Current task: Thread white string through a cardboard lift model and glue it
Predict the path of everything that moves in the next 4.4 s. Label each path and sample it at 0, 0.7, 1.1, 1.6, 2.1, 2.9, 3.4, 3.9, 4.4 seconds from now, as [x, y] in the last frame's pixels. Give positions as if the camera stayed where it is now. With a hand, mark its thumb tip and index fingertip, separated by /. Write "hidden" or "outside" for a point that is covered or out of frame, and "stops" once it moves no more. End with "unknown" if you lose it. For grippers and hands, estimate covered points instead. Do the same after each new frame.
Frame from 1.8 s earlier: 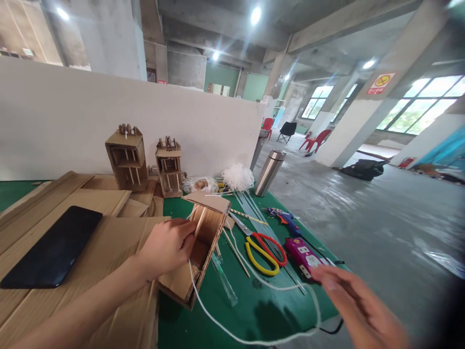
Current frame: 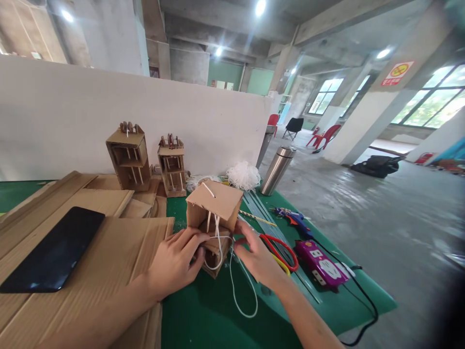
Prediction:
cardboard lift model: [214, 225] [223, 222] [271, 184] [371, 149] [295, 190] [212, 233] [210, 227] [216, 251] [221, 252]
white string: [231, 267] [228, 249] [228, 265] [235, 213] [195, 230] [204, 184] [203, 194] [194, 200] [195, 209]
left hand: [198, 245]/[208, 241] [200, 253]/[211, 261] [205, 298]/[204, 314] [169, 212]/[160, 225] [159, 204]/[160, 204] [183, 217]/[199, 214] [181, 231]/[182, 204] [187, 222]/[190, 233] [167, 185]/[168, 203]
right hand: [231, 243]/[224, 224] [236, 218]/[233, 224] [277, 195]/[275, 202] [348, 178]/[348, 177] [295, 195]/[292, 191] [222, 221]/[214, 221] [224, 221]/[220, 226] [219, 236]/[215, 242] [221, 236]/[212, 233]

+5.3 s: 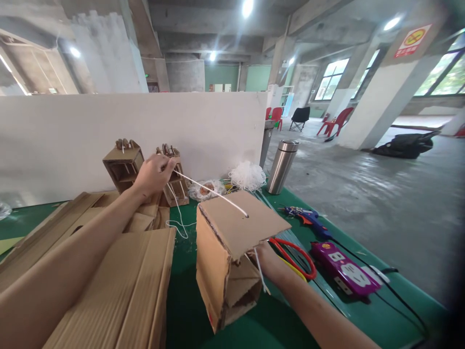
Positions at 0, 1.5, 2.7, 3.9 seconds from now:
cardboard lift model: hidden [217, 247] [215, 238] [207, 234]
white string: [203, 187] [186, 201] [207, 200] [215, 254]
left hand: [174, 160]/[174, 172] [165, 181]/[159, 185] [175, 212]/[175, 211] [236, 297]/[236, 312]

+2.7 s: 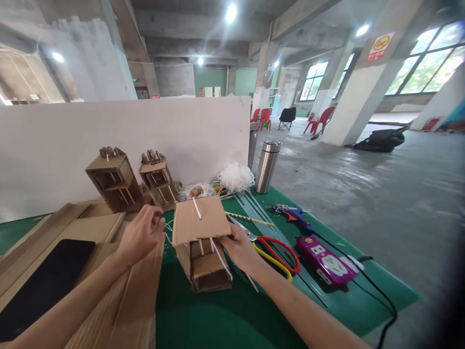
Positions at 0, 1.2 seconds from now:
white string: [195, 205] [201, 258]
left hand: [163, 219]/[163, 218] [219, 300]/[222, 314]
right hand: [212, 230]/[205, 231] [212, 229]/[213, 238]

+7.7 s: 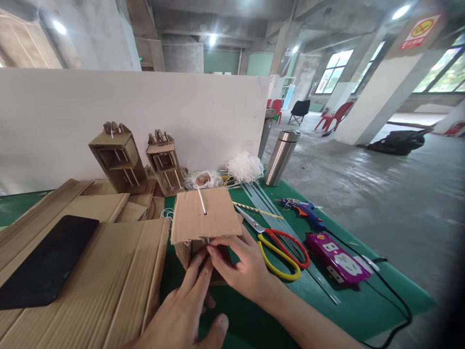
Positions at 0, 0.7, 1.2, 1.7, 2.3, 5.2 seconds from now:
left hand: [211, 313]/[215, 256] [208, 305]/[213, 263] [208, 303]/[209, 268] [207, 301]/[206, 264] [203, 294]/[209, 262] [202, 289]/[212, 256]

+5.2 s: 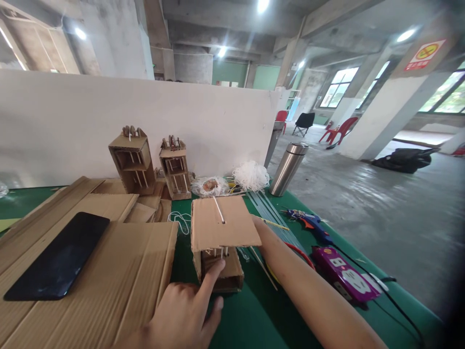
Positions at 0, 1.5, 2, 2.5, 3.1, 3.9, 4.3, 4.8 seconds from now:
white string: [219, 209] [219, 210] [215, 197] stops
blue hot glue gun: [309, 222] [306, 220] [322, 210] [302, 243] [275, 251] [270, 250] stops
left hand: [212, 295]/[222, 262] [210, 299]/[223, 262] [210, 302]/[223, 266] [212, 306]/[225, 288] [193, 248]/[213, 224] [215, 245]/[231, 225] stops

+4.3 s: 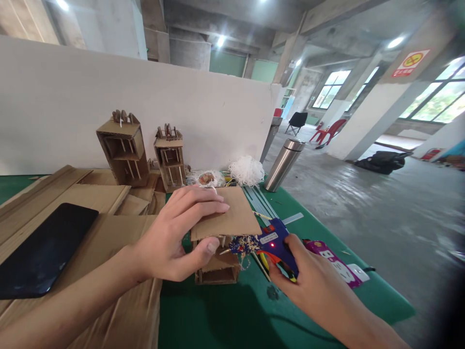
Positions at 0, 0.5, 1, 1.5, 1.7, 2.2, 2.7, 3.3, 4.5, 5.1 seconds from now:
blue hot glue gun: [270, 243] [270, 243] [270, 243] [271, 243] [271, 243] [271, 245] [296, 228] [304, 213] [295, 218] [295, 218]
right hand: [272, 256]/[280, 254] [275, 256]/[279, 254] [275, 255]/[279, 253] [279, 254]/[281, 255] [278, 252]/[281, 254] [287, 254]/[289, 261] [301, 244]/[304, 226] [305, 212]/[313, 223] [219, 241]/[229, 260] [224, 238]/[240, 264]

